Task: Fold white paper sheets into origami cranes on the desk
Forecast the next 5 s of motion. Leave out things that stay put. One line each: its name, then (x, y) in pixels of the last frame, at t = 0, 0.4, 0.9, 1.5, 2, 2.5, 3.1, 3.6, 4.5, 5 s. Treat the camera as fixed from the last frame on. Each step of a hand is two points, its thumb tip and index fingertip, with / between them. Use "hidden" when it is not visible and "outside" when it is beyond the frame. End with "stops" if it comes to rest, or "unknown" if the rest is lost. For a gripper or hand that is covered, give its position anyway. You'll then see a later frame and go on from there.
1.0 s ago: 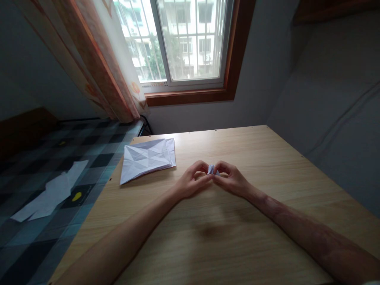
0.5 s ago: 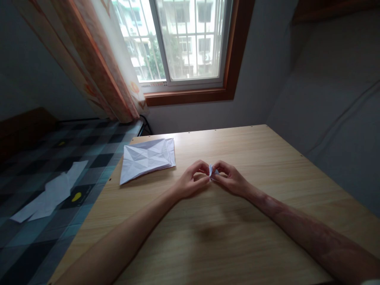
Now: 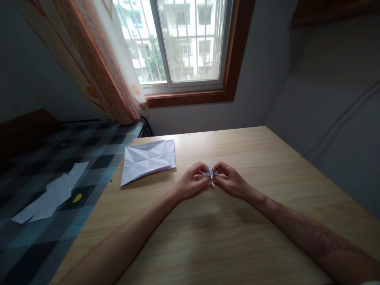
white paper crane: (211, 174) (209, 169) (206, 166) (210, 169) (208, 167) (208, 167) (207, 168) (209, 172) stops
left hand: (213, 177)/(211, 175) (210, 171)/(208, 173) (203, 163)/(200, 169) (205, 165)/(198, 174) (200, 163)/(190, 172) (198, 162)/(189, 172) (197, 159)/(191, 169) (207, 175)/(204, 169) (205, 172)/(205, 172) (205, 171)/(207, 173)
right hand: (211, 177)/(212, 175) (215, 170)/(216, 168) (216, 167)/(214, 162) (216, 166)/(217, 169) (218, 165)/(219, 166) (221, 164)/(220, 163) (219, 166)/(218, 164) (216, 171)/(214, 168) (216, 171)/(212, 177) (217, 169)/(215, 166)

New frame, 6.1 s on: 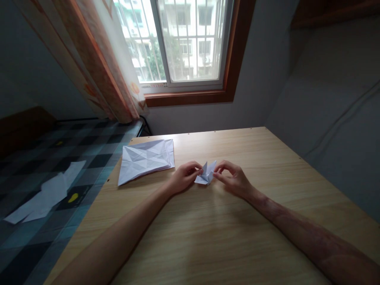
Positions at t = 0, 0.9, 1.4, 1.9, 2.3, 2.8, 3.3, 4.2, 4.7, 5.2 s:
white paper crane: (206, 175) (208, 172) (211, 168) (254, 143) (257, 142) stops
left hand: (204, 172)/(204, 174) (205, 172)/(203, 172) (202, 171)/(203, 170) (204, 177)/(205, 173) (203, 177)/(205, 173) (202, 176)/(205, 173) (202, 177)/(205, 172) (203, 177)/(206, 173) (164, 172)/(165, 156) (156, 167)/(155, 166)
right hand: (214, 174)/(215, 173) (211, 173)/(213, 171) (214, 170)/(215, 171) (253, 144)/(256, 146) (253, 144)/(259, 150) (258, 143)/(260, 148) (257, 142)/(261, 145) (221, 172)/(217, 160) stops

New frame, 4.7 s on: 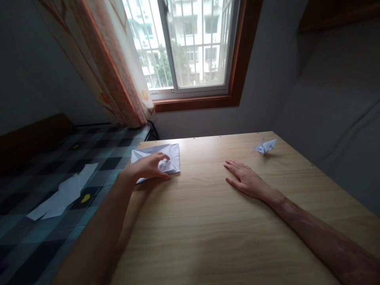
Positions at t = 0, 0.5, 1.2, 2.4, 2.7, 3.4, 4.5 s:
creased white paper sheet: (156, 160) (154, 163) (175, 154) (218, 172) (219, 176) (217, 175) (218, 172)
left hand: (171, 176)/(171, 160) (163, 170)/(162, 170) (186, 159)/(184, 161) (203, 175)/(202, 173) (201, 173)/(200, 174) (200, 172)/(201, 173) (202, 177)/(207, 172)
right hand: (227, 179)/(222, 165) (228, 179)/(223, 166) (230, 175)/(226, 165) (229, 174)/(236, 157) (234, 169)/(236, 155) (229, 180)/(224, 163) (232, 182)/(220, 169)

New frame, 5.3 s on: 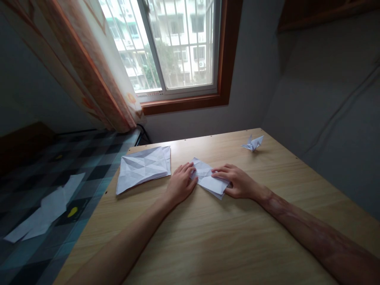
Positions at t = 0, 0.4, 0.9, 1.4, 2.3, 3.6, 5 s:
creased white paper sheet: (208, 178) (207, 175) (209, 173) (208, 174) (210, 177) (212, 175) (208, 168)
left hand: (197, 178)/(198, 172) (195, 179)/(199, 179) (199, 182)/(200, 182) (192, 172)/(185, 159) (196, 177)/(196, 174) (207, 188)/(205, 174) (200, 171)/(198, 171)
right hand: (223, 187)/(210, 177) (226, 177)/(215, 175) (224, 171)/(221, 159) (223, 171)/(221, 160) (221, 176)/(220, 163) unknown

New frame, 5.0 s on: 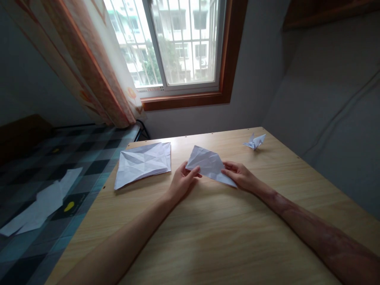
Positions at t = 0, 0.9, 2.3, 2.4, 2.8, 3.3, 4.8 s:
creased white paper sheet: (208, 165) (203, 178) (209, 176) (209, 176) (209, 175) (206, 167) (201, 166)
left hand: (201, 168)/(198, 168) (194, 170)/(190, 168) (207, 185)/(207, 180) (206, 185)/(207, 180) (205, 184)/(204, 180) (201, 174)/(199, 176) (194, 160)/(193, 164)
right hand: (220, 172)/(215, 167) (218, 181)/(207, 175) (216, 183)/(213, 174) (216, 182)/(213, 174) (217, 178)/(213, 174) (212, 165)/(209, 160) (211, 165)/(208, 161)

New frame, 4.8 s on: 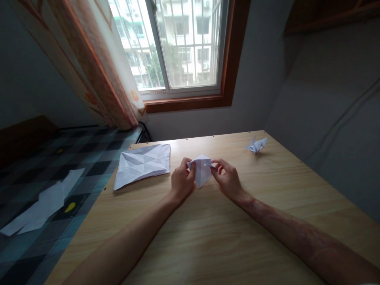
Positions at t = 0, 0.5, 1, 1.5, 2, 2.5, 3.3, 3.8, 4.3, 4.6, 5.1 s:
creased white paper sheet: (202, 169) (204, 166) (204, 170) (205, 176) (206, 173) (205, 173) (205, 172) (209, 178) (210, 178) (208, 178) (207, 176)
left hand: (195, 163)/(194, 167) (191, 164)/(198, 163) (203, 167)/(198, 159) (204, 168)/(203, 169) (210, 181)/(206, 170) (202, 165)/(200, 174) (200, 169)/(201, 165) (209, 182)/(207, 177) (205, 181)/(210, 178) (204, 180)/(204, 178) (204, 178)/(205, 175)
right hand: (212, 168)/(209, 164) (220, 164)/(211, 165) (213, 168)/(212, 163) (208, 172)/(205, 168) (210, 168)/(210, 169) (207, 174)/(207, 168) (211, 171)/(209, 167) (214, 171)/(212, 171) (215, 170)/(212, 165) (213, 173)/(210, 166) (218, 173)/(210, 174)

